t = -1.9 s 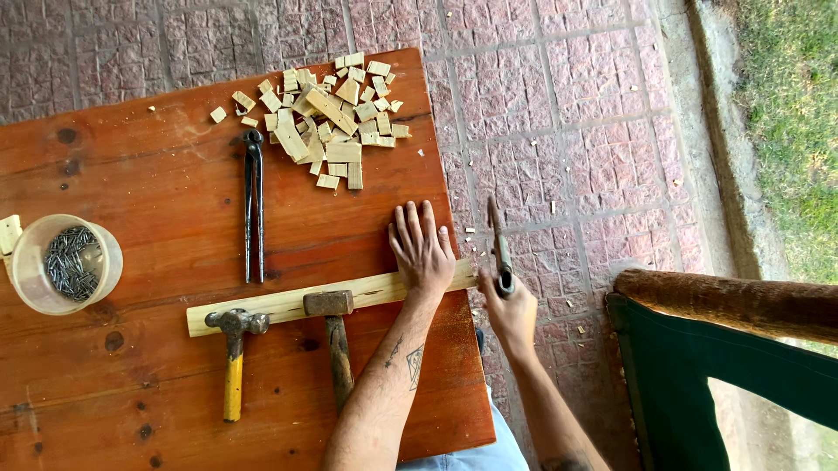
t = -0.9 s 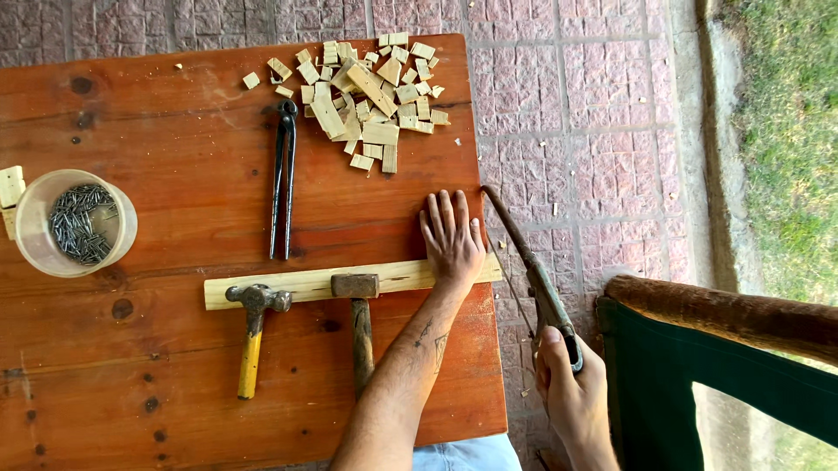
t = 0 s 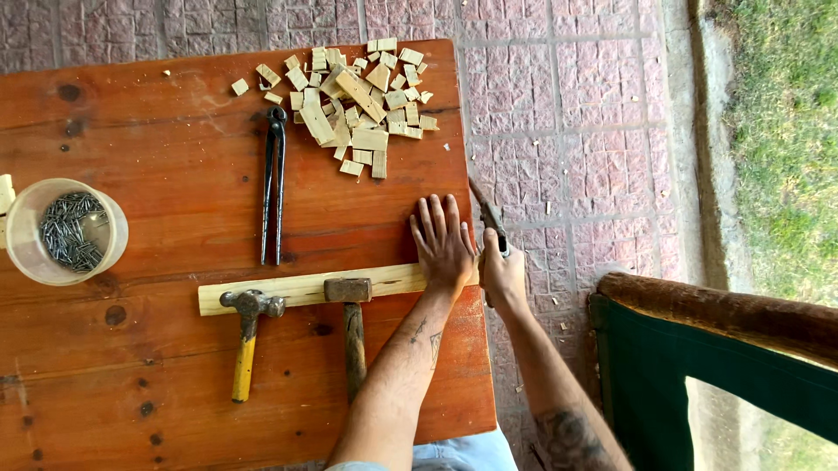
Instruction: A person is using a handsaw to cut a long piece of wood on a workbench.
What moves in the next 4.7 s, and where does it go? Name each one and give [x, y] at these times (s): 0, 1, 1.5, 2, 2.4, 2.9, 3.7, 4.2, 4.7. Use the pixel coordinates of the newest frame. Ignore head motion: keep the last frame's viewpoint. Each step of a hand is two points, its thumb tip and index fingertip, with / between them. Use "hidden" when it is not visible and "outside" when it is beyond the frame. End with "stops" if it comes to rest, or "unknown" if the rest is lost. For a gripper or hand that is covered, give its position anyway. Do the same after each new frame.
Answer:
metal-framed hacksaw: [490, 217] [497, 237] [494, 238] [495, 236] [494, 250] [506, 257] [488, 224] [533, 281] [520, 256]
right hand: [491, 236]/[483, 264] [504, 259]/[503, 297] [492, 261]/[491, 299] [493, 256]/[494, 285] [496, 316]/[487, 337] [521, 314]/[512, 349] [484, 230]/[483, 261] [544, 309]/[537, 358] [525, 275]/[521, 316]

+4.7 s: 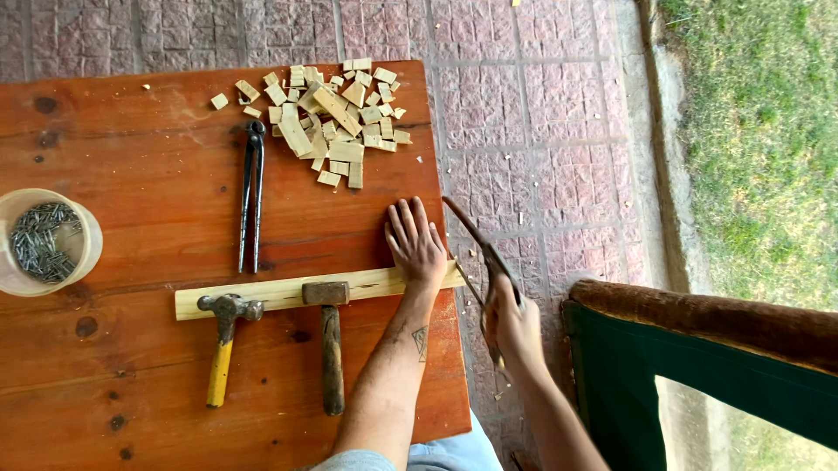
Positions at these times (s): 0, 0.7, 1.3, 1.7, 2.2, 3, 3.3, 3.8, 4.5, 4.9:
metal-framed hacksaw: [487, 259] [472, 237] [480, 260] [461, 240] [474, 241] [490, 278] [463, 237] [487, 280] [464, 235] [466, 242]
right hand: [492, 277]/[489, 315] [474, 243]/[475, 272] [481, 292]/[480, 325] [460, 255]/[461, 287] [476, 287]/[471, 315] [500, 320]/[500, 359] [467, 248]/[464, 283] [498, 337]/[499, 371] [465, 243]/[467, 281] [472, 269]/[469, 295]

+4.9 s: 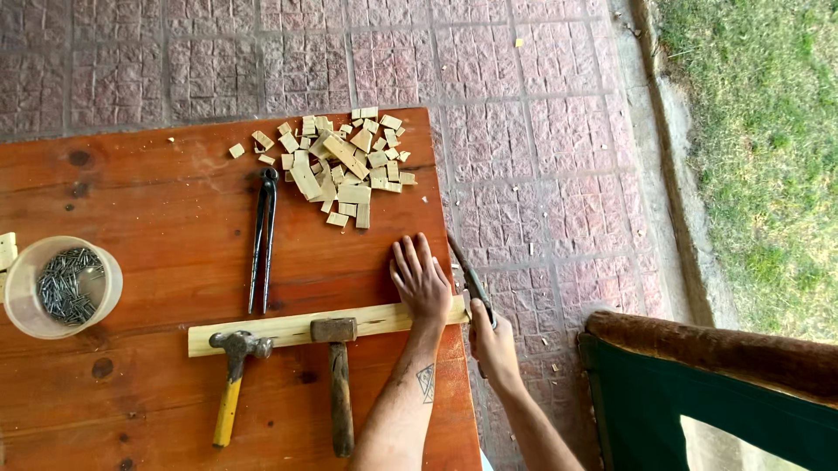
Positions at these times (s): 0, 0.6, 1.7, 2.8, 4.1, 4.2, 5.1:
metal-framed hacksaw: [471, 280] [475, 284] [498, 299] [535, 392] [551, 372] [543, 352] [481, 319]
left hand: [434, 257]/[419, 234] [436, 259]/[420, 234] [435, 263]/[423, 241] [433, 324]/[429, 289] [440, 265]/[427, 243] stops
right hand: [478, 307]/[475, 334] [480, 306]/[477, 337] [513, 342]/[500, 379] [544, 424]/[545, 457] [551, 419]/[550, 458] [544, 405]/[542, 442] [491, 369]/[490, 412]

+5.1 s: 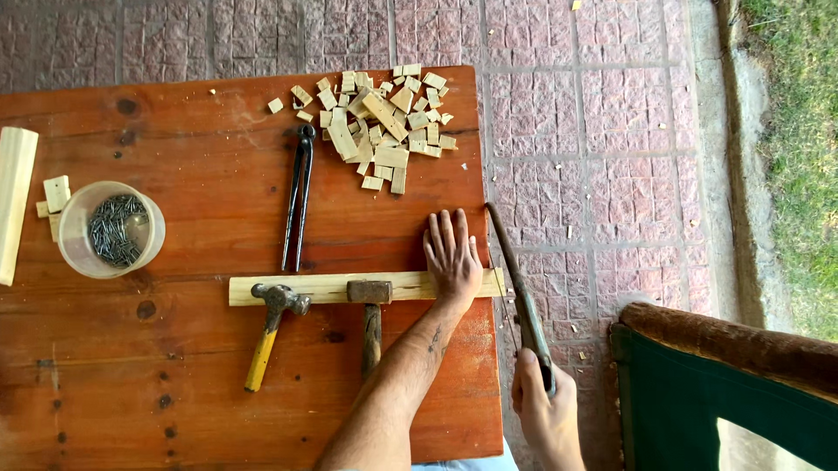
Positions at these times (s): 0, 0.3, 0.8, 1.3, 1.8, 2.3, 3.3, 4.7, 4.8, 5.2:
metal-framed hacksaw: [519, 296] [501, 236] [502, 238] [501, 235] [509, 247] [524, 294] [546, 301] [519, 299] [501, 274] [497, 234]
right hand: [526, 347]/[521, 392] [506, 251]/[496, 283] [505, 261]/[498, 291] [504, 263]/[493, 295] [515, 288]/[502, 322] [542, 350]/[545, 393] [583, 356]/[581, 399] [526, 333]/[532, 383] [510, 302]/[509, 348] [503, 240]/[508, 273]

